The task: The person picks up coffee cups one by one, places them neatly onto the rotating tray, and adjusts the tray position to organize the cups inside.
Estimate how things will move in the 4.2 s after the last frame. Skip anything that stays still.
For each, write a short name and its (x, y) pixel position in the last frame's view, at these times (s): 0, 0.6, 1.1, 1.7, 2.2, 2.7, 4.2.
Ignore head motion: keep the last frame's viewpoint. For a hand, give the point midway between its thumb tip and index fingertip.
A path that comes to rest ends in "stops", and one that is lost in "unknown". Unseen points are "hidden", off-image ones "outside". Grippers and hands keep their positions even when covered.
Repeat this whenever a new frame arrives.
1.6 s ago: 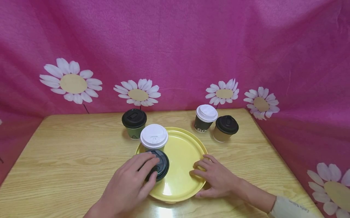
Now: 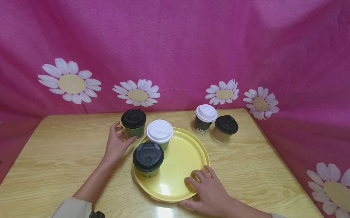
green cup with white lid: (160, 135) (162, 134) (163, 134) (164, 134) (165, 133) stops
green cup with black lid: (148, 159) (148, 157) (147, 156) (148, 154) (147, 153) (147, 153) (147, 150)
green cup with glossy black lid: (134, 124) (134, 123) (134, 123) (134, 123) (134, 123) (134, 123) (123, 130)
left hand: (131, 128) (134, 125) (137, 125) (137, 124) (137, 124) (137, 124) (127, 129)
right hand: (186, 188) (183, 189) (182, 190) (180, 192) (179, 193) (179, 193) (190, 187)

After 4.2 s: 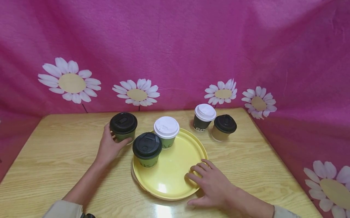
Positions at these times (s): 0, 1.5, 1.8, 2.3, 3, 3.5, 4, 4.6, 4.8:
green cup with glossy black lid: (124, 128) (109, 149) (106, 154) (120, 163) (155, 171) (166, 172) (169, 172) stops
left hand: (127, 128) (114, 148) (111, 153) (125, 162) (159, 169) (167, 170) (169, 172) stops

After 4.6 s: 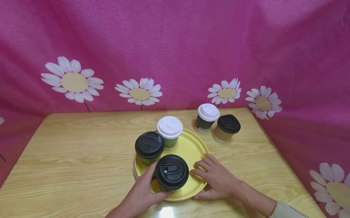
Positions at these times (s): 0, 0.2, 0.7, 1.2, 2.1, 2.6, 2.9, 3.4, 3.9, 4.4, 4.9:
green cup with glossy black lid: (172, 174) (171, 173) (171, 174) (168, 173) (166, 173) stops
left hand: (171, 173) (171, 174) (169, 174) (168, 173) (166, 173) (165, 173) (165, 173) (163, 174) (154, 174) (156, 165) (175, 171)

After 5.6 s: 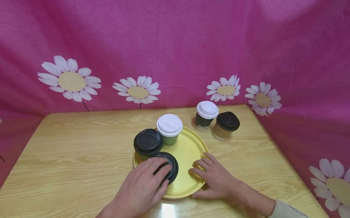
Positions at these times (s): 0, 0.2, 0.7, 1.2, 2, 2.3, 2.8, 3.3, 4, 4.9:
green cup with white lid: (170, 130) (170, 129) (173, 129) (175, 130) (177, 130) (177, 129) (179, 130) stops
green cup with black lid: (148, 144) (148, 143) (149, 141) (150, 139) (151, 137) (152, 137) (153, 135) stops
green cup with glossy black lid: (162, 170) (161, 169) (159, 167) (157, 166) (155, 165) (154, 164) (153, 162) stops
left hand: (171, 171) (171, 171) (167, 169) (164, 167) (162, 166) (161, 165) (159, 165) (158, 164) (158, 164) (167, 171)
right hand: (192, 181) (192, 181) (189, 183) (186, 185) (184, 186) (183, 186) (181, 187) (183, 187) (185, 186) (187, 185)

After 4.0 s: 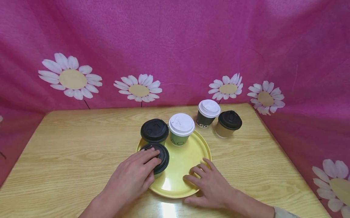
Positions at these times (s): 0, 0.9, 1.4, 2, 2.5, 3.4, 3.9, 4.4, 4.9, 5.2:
left hand: (159, 163) (169, 171) (179, 192) (178, 192) (178, 196) (176, 194) stops
right hand: (187, 186) (189, 184) (188, 184) (188, 185) (188, 185) (211, 152) (223, 144) (232, 137) (232, 131) (231, 128)

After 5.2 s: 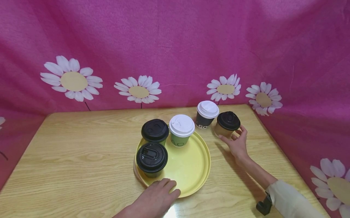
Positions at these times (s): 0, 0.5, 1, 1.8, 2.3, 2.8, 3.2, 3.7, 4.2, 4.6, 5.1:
brown cup with black lid: (227, 125) (227, 124) (227, 125) (231, 127) (228, 133) (220, 139) (211, 147) (204, 154) (193, 159) (189, 162) (187, 163)
right hand: (230, 129) (227, 126) (226, 124) (230, 126) (226, 132) (219, 138) (211, 146) (203, 152) (194, 157) (190, 160) (189, 161)

